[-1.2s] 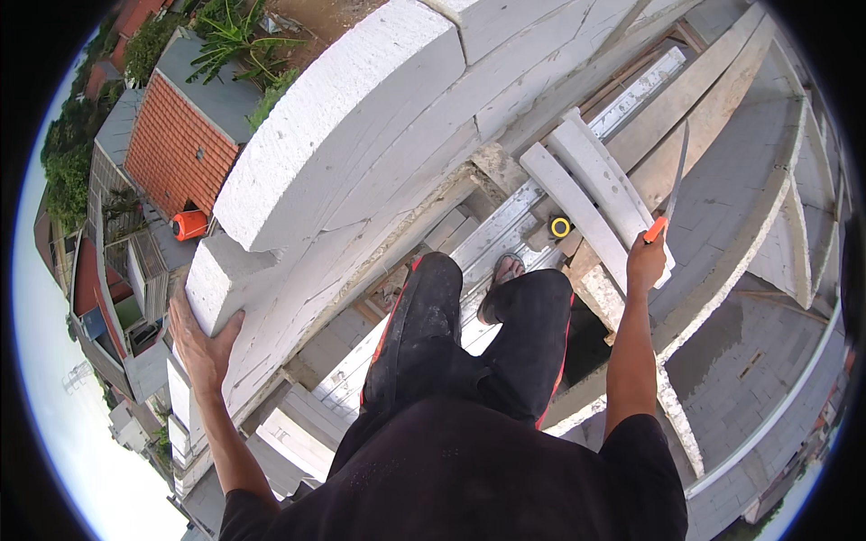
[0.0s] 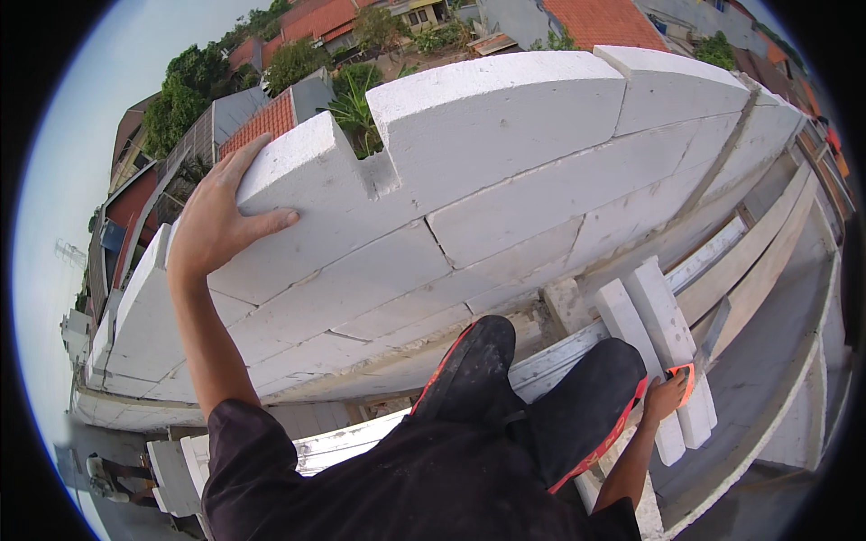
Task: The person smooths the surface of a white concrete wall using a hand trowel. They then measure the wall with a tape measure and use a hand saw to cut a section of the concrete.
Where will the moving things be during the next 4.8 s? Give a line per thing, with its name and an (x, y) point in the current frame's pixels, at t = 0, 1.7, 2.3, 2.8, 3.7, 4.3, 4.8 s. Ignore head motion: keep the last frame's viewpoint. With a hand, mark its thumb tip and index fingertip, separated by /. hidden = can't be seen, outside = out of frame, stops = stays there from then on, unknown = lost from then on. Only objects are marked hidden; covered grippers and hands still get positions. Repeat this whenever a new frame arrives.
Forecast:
black and yellow tape measure: hidden (615, 365) (556, 393) (589, 377) (577, 340) (576, 338) (615, 100)
left hand: (300, 222)/(263, 139) (457, 286)/(449, 240) (554, 398)/(548, 405) (550, 347)/(544, 355) (545, 351)/(550, 349) (539, 343)/(544, 330) (275, 110)/(286, 90)
right hand: (660, 380)/(685, 369) (601, 379)/(623, 363) (549, 412)/(551, 404) (584, 369)/(584, 377) (560, 332)/(575, 341) (572, 346)/(577, 343) (616, 129)/(601, 74)

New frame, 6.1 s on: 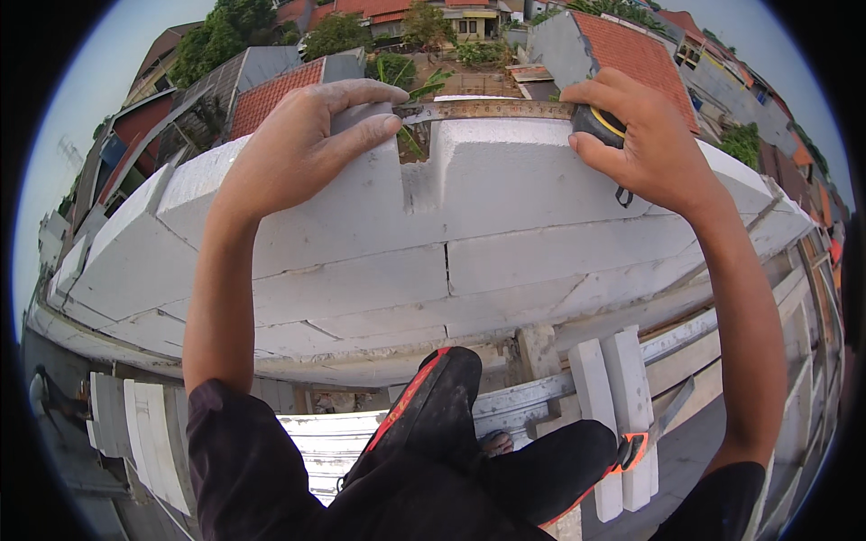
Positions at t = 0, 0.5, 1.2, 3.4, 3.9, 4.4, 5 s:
black and yellow tape measure: (599, 127) (634, 241) (419, 292) (516, 451) (518, 450) (529, 447) (641, 422)
left hand: (396, 125)/(394, 99) (380, 114)/(394, 95) (386, 159)/(396, 131) unknown
right hand: (585, 138)/(576, 100) (628, 233)/(619, 203) (407, 285)/(421, 262) (510, 445)/(515, 447) (515, 442)/(523, 445) (528, 445)/(535, 441) (679, 422)/(680, 384)

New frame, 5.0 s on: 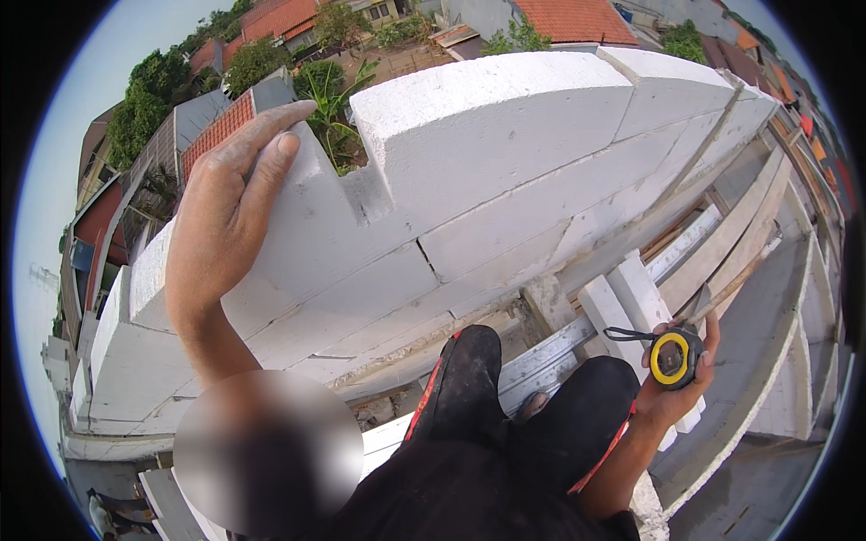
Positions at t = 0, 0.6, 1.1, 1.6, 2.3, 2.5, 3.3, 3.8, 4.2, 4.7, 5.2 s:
hand saw with orange and black handle: (701, 306) (701, 306) (701, 306) (701, 306) (701, 306) (701, 306) (701, 306) (701, 306) (701, 306) (697, 348) (770, 346)
black and yellow tape measure: (673, 357) (583, 357) (542, 361) outside outside hidden hidden (745, 511) (593, 492) (499, 472) (504, 472)
left hand: (294, 140)/(303, 114) (305, 131)/(306, 120) (291, 172)/(293, 143) (321, 193)/(322, 157) outside outside (388, 502)/(370, 491) (620, 462)/(556, 367) (616, 421)/(615, 452) (509, 446)/(527, 458) (524, 449)/(529, 446)
right hand: (710, 350)/(701, 308) (612, 340)/(590, 316) (566, 344)/(547, 338) (663, 524)/(645, 522) unknown

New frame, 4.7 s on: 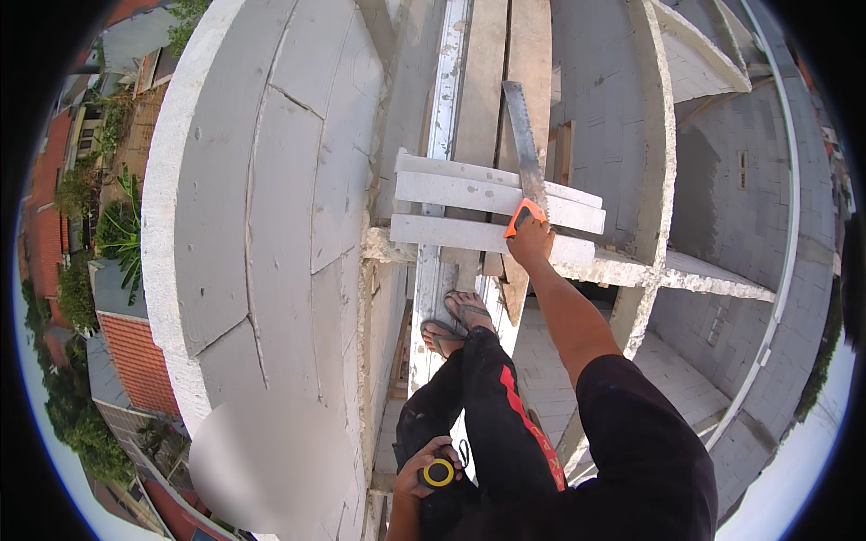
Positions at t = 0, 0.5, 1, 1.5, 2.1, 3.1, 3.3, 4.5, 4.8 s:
hand saw with orange and black handle: (532, 187) (594, 200) (643, 376) (712, 280) outside (508, 10) stops
black and yellow tape measure: (437, 472) (444, 461) (302, 492) (210, 403) (223, 243) (224, 312) (229, 341) (371, 123) (388, 160)
left hand: (428, 459)/(450, 441) (437, 450)/(446, 430) (281, 488)/(245, 436) (175, 384)/(158, 327) (235, 201)/(177, 205) (245, 286)/(204, 298) (249, 308)/(197, 318) (330, 128)/(294, 150) (191, 135)/(133, 201)
right hand: (513, 239)/(526, 225) (595, 268)/(604, 259) (646, 419)/(651, 406) (701, 318)/(701, 313) (573, 0)/(583, 2) (497, 43)/(503, 30) (485, 26)/(492, 13) (383, 132)/(334, 124) (396, 174)/(353, 169)

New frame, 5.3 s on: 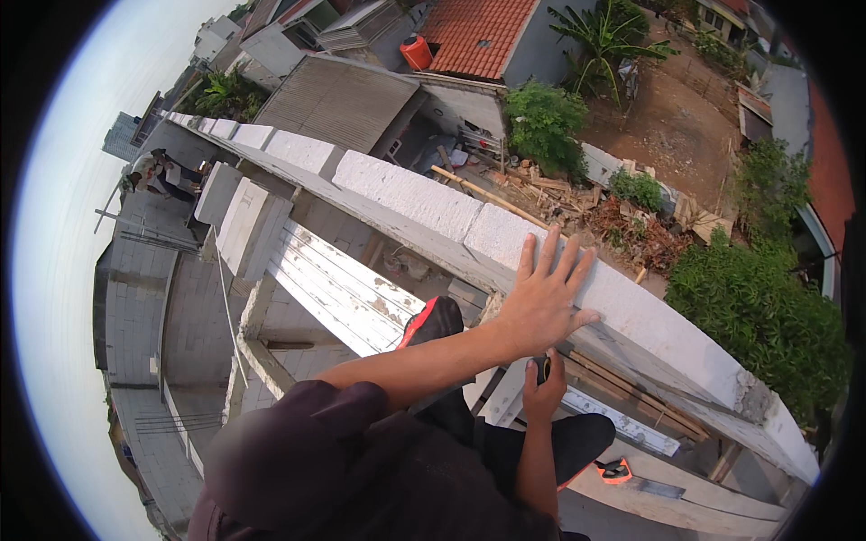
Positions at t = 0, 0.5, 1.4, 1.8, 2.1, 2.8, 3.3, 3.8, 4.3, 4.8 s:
black and yellow tape measure: (541, 369) outside outside (493, 535) (475, 537) (352, 377) (576, 373) (609, 320) (597, 315) (626, 322)
left hand: (592, 318)/(584, 250) (593, 333)/(591, 260) (254, 394)/(255, 396) (278, 341)/(282, 345) (266, 349)/(269, 351) (337, 350)/(337, 348) (333, 185)/(335, 190) (385, 195)/(384, 205) stops
right hand: (531, 367)/(548, 351) outside/(587, 534) outside (518, 538)/(521, 526) (504, 540)/(507, 524) (319, 380)/(358, 339) (582, 386)/(595, 356) (608, 330)/(616, 306) (595, 325)/(605, 302) (612, 328)/(623, 312)

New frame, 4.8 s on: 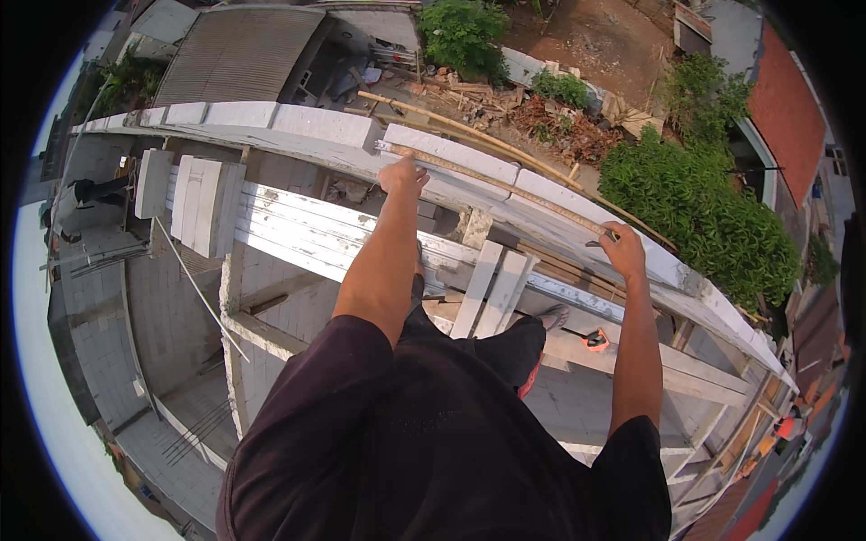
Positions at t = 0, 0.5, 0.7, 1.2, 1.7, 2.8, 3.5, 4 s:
black and yellow tape measure: (610, 235) (707, 293) (709, 296) (702, 288) (701, 288) stops
left hand: (410, 153)/(403, 164) (374, 147)/(370, 155) (365, 144)/(360, 155) (362, 142)/(354, 157) stops
right hand: (600, 238)/(604, 227) (695, 294)/(699, 292) (701, 293)/(706, 291) (696, 286)/(703, 285) (692, 284)/(705, 286) stops

